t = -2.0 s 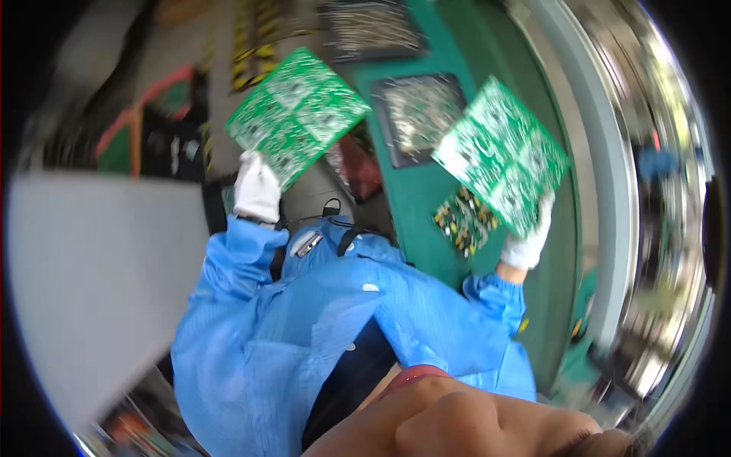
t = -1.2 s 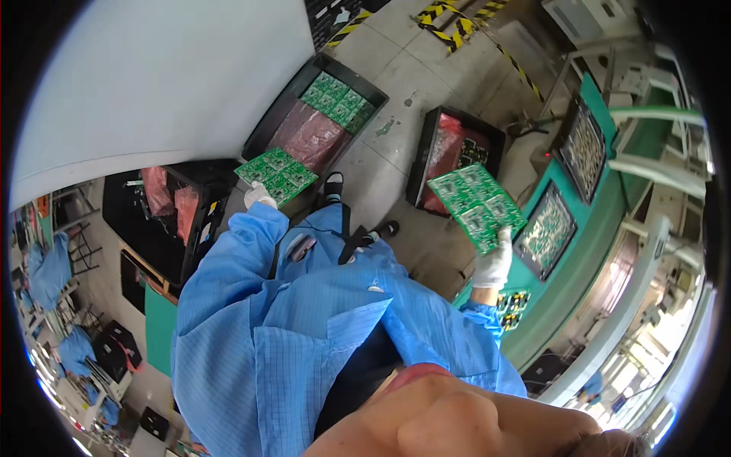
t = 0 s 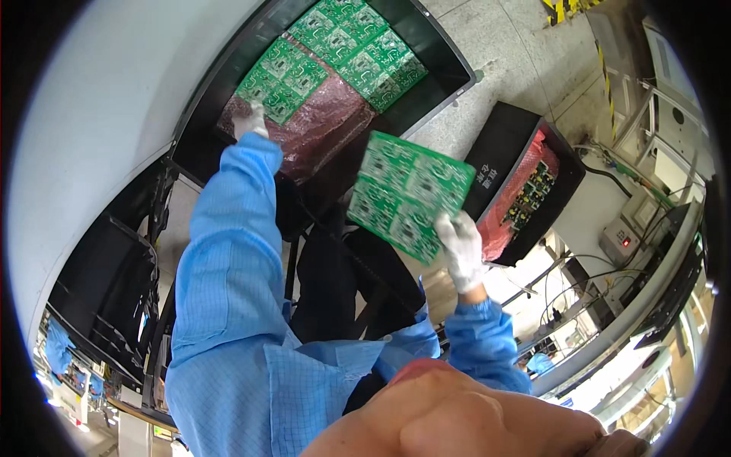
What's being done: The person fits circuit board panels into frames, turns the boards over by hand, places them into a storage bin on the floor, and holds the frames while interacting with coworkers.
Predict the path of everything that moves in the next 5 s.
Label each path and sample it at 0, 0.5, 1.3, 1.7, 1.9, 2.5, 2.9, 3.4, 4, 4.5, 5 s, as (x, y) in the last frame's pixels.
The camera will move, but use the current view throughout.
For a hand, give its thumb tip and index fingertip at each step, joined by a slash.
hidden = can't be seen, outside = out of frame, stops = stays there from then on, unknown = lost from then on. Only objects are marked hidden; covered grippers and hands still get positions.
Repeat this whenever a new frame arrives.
green circuit board panel: (409, 194) (308, 132) (335, 117) (332, 114) (332, 114) (332, 114) (332, 114) hidden hidden hidden hidden
green circuit board panel: (508, 438) (508, 438) (508, 438) (508, 438) (508, 438) (508, 438) (508, 438) (508, 438) (482, 445) outside outside
left hand: (259, 102)/(249, 117) (294, 148)/(291, 144) (282, 107)/(296, 107) (281, 112)/(289, 117) (284, 115)/(281, 117) (271, 231)/(271, 139) (501, 363)/(535, 287) (544, 389)/(556, 351) (539, 456)/(547, 426) outside unknown
right hand: (443, 232)/(438, 219) (419, 160)/(419, 155) (438, 218)/(432, 213) (435, 221)/(429, 227) (437, 230)/(434, 235) (457, 289)/(448, 291) (504, 317)/(490, 302) (522, 430)/(535, 435) (463, 449)/(488, 445) outside outside

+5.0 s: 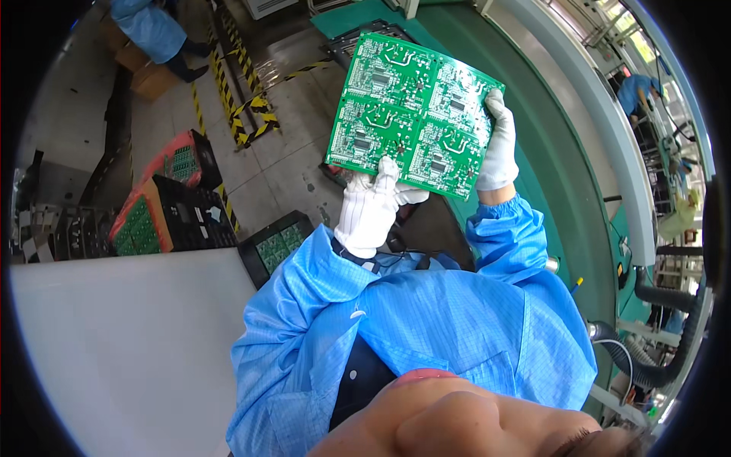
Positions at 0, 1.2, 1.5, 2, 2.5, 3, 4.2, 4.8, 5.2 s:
green circuit board panel: (415, 117) (399, 136) (381, 132) (364, 157) (348, 158) (348, 166) (357, 152) (361, 149) (355, 150)
left hand: (392, 163)/(401, 158) (327, 121)/(368, 109) (296, 128)/(333, 112) (288, 137)/(340, 110) (276, 154)/(323, 117) (264, 167)/(301, 129) (283, 149)/(327, 125) (290, 142)/(330, 127) (291, 144)/(326, 132)
right hand: (493, 98)/(481, 86) (465, 155)/(457, 138) (462, 159)/(458, 139) (323, 112)/(308, 97) (292, 118)/(286, 107) (274, 156)/(277, 140) (327, 128)/(324, 135) (331, 134)/(332, 131) (340, 140)/(337, 136)

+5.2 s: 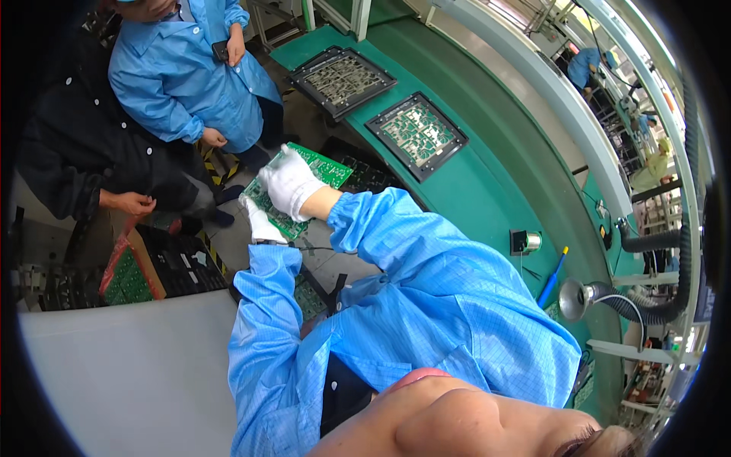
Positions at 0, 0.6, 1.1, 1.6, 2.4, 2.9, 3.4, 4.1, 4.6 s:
green circuit board panel: (295, 190) (291, 193) (300, 187) (334, 159) (345, 148) (255, 42) stops
black square board frame: (417, 135) (417, 135) (417, 135) (417, 135) (417, 135) (417, 135) (417, 135) (417, 135) (401, 146)
left hand: (239, 196)/(268, 179) (242, 199)/(273, 179) (245, 199)/(273, 180) (268, 185)/(268, 193) (490, 183)/(457, 179) (281, 310)/(284, 315) (279, 309)/(271, 308) (321, 276)/(314, 265) (348, 247)/(343, 250)
right hand: (272, 188)/(270, 184) (294, 187)/(286, 184) (368, 158)/(339, 178) (373, 154)/(351, 170) (385, 140)/(367, 146) (336, 97)/(307, 128) (387, 154)/(371, 175) (415, 180)/(401, 191) (447, 140)/(452, 141)

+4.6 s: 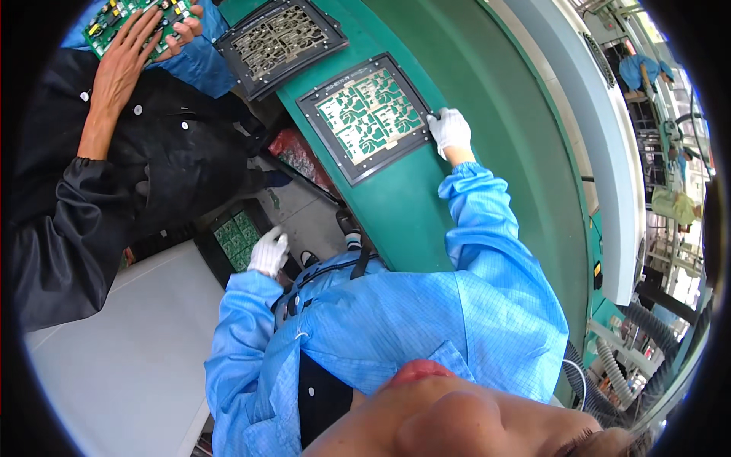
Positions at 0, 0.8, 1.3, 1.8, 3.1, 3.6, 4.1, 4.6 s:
left hand: (287, 237)/(284, 235) (322, 164)/(319, 182) (306, 196)/(310, 207) (306, 212)/(309, 220) (294, 247)/(300, 251) (292, 244)/(298, 251) stops
right hand: (431, 115)/(441, 114) (418, 138)/(422, 144) (429, 144)/(441, 144) (419, 140)/(428, 140) (427, 117)/(435, 110) stops

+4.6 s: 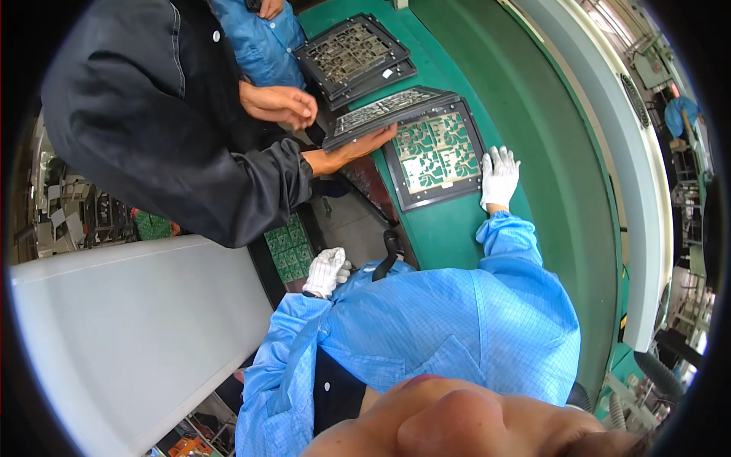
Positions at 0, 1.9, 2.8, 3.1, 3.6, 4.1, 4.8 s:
left hand: (342, 252)/(345, 258) (345, 258)/(349, 263) (327, 263)/(327, 259) (326, 272)/(327, 279) (287, 283)/(295, 289) (283, 278)/(283, 281) (357, 253)/(357, 244)

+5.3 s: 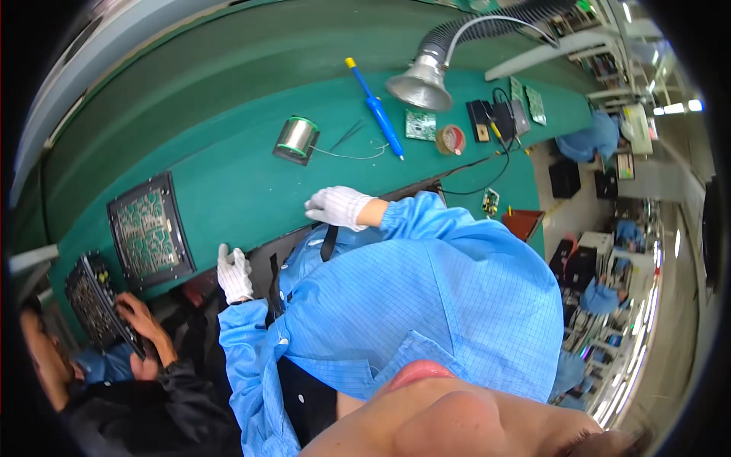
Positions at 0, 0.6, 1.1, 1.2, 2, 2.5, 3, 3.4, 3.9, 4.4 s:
left hand: (238, 249)/(221, 246) (257, 248)/(242, 243) (290, 244)/(286, 238) (300, 230)/(293, 225) (273, 288)/(265, 287) (278, 259)/(269, 257) (245, 292)/(223, 284) (285, 353)/(258, 355) (312, 374)/(287, 387) (356, 387)/(342, 418)
right hand: (309, 216)/(311, 211) (368, 224)/(372, 222) (352, 198)/(356, 199) (346, 214)/(349, 214) (341, 255)/(342, 245) (350, 262)/(347, 252) (311, 259)/(307, 257) (317, 285)/(306, 286) (352, 297)/(337, 303) (540, 251)/(550, 263)

